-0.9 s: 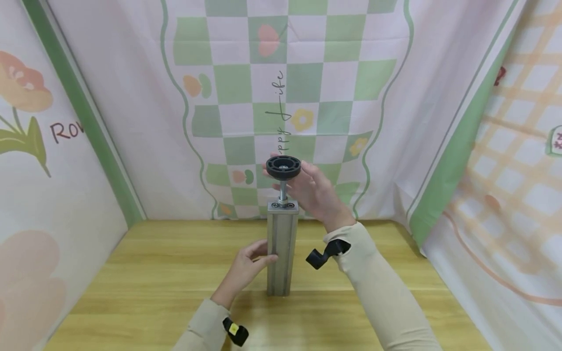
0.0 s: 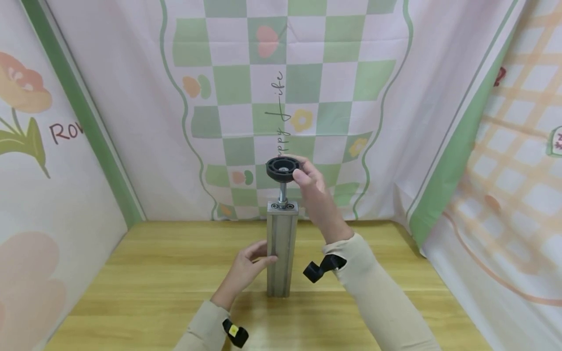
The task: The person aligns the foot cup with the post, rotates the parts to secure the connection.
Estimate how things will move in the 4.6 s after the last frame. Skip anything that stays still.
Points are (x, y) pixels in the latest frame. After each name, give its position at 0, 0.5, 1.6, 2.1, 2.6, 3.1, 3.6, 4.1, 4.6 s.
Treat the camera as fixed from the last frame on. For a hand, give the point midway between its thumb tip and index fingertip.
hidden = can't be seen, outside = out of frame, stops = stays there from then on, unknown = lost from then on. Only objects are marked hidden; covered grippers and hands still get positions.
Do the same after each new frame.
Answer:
right hand: (300, 164) (300, 166) (296, 160) (298, 164) (300, 149) (298, 153) (295, 162) (294, 160) (297, 155)

